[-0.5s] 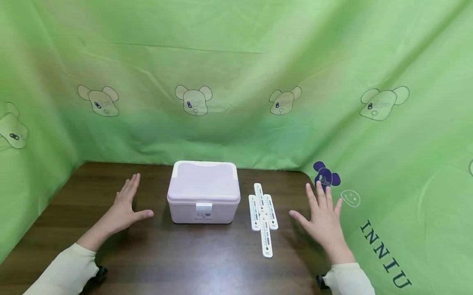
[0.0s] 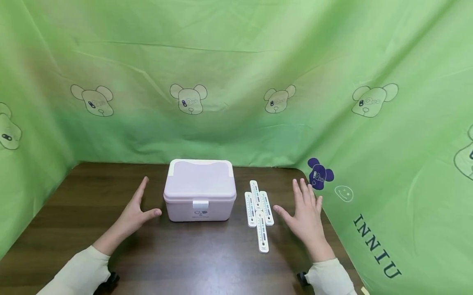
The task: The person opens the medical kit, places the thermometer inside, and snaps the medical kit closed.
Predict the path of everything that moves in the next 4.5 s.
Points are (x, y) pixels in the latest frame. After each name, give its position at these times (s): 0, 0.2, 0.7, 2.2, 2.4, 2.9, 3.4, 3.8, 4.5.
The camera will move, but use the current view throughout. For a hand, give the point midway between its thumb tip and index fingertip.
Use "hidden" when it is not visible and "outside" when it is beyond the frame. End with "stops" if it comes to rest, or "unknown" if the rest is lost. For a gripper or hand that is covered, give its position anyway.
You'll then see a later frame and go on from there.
left hand: (167, 193) (174, 194) (181, 197) (188, 193) stops
right hand: (297, 193) (293, 194) (277, 196) (237, 204) (232, 206) (222, 208) (214, 209) stops

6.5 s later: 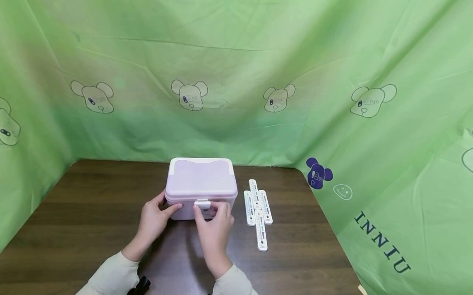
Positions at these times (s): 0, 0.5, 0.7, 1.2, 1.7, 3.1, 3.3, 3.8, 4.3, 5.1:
pink plastic medical kit with hinged lid: (202, 188) (202, 189) (201, 188) (202, 188) (202, 189) (202, 188) (203, 187) (202, 185) (202, 181) (203, 178)
left hand: (189, 195) (189, 195) (189, 195) (189, 195) (185, 192) (185, 188) (185, 183) (185, 161) (187, 145) (188, 150)
right hand: (215, 205) (217, 210) (217, 212) (220, 214) (234, 214) (249, 192) (250, 187) (252, 164) (251, 148) (244, 150)

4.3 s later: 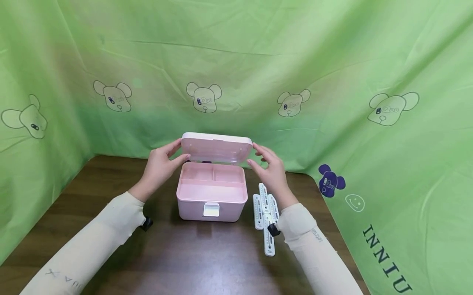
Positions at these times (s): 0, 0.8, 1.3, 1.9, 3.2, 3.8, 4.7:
left hand: (199, 146) (200, 151) (199, 154) (200, 158) (197, 163) (197, 184) (199, 191)
right hand: (263, 152) (256, 154) (254, 158) (254, 163) (269, 170) (280, 189) (293, 214)

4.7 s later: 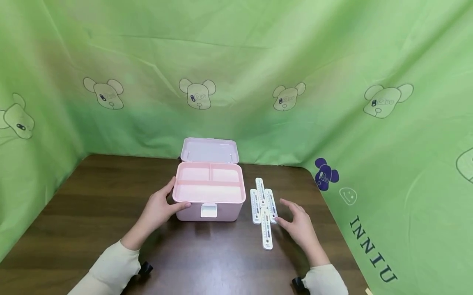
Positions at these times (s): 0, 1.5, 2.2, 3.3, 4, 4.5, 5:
thermometer in white case: (271, 206) (272, 205) (280, 203) (264, 175) (242, 180) (230, 187) (224, 190)
right hand: (291, 208) (287, 217) (300, 215) (292, 180) (269, 177) (257, 182) (251, 185)

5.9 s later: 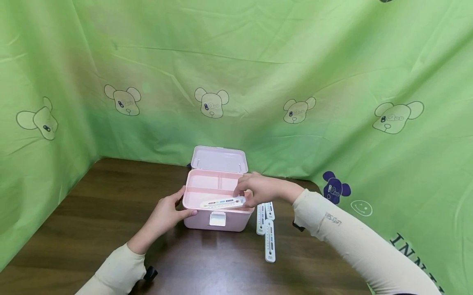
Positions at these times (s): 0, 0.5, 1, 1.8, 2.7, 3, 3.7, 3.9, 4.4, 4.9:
thermometer in white case: (223, 202) (214, 203) (210, 202) (209, 207) stops
right hand: (252, 201) (244, 203) (239, 203) (240, 208) (242, 199) (252, 192) (286, 198) (291, 204) (296, 223) (295, 236)

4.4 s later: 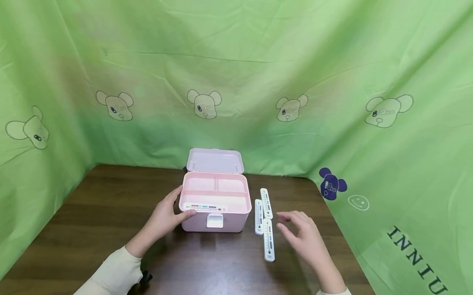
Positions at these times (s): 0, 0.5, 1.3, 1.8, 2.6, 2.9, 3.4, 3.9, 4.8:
thermometer in white case: (268, 240) (268, 240) (268, 240) (270, 237) (278, 234) (283, 226) (285, 209) (275, 201) (253, 194)
right hand: (290, 220) (290, 232) (282, 246) (282, 250) (297, 248) (303, 240) (308, 221) (303, 205) (278, 191)

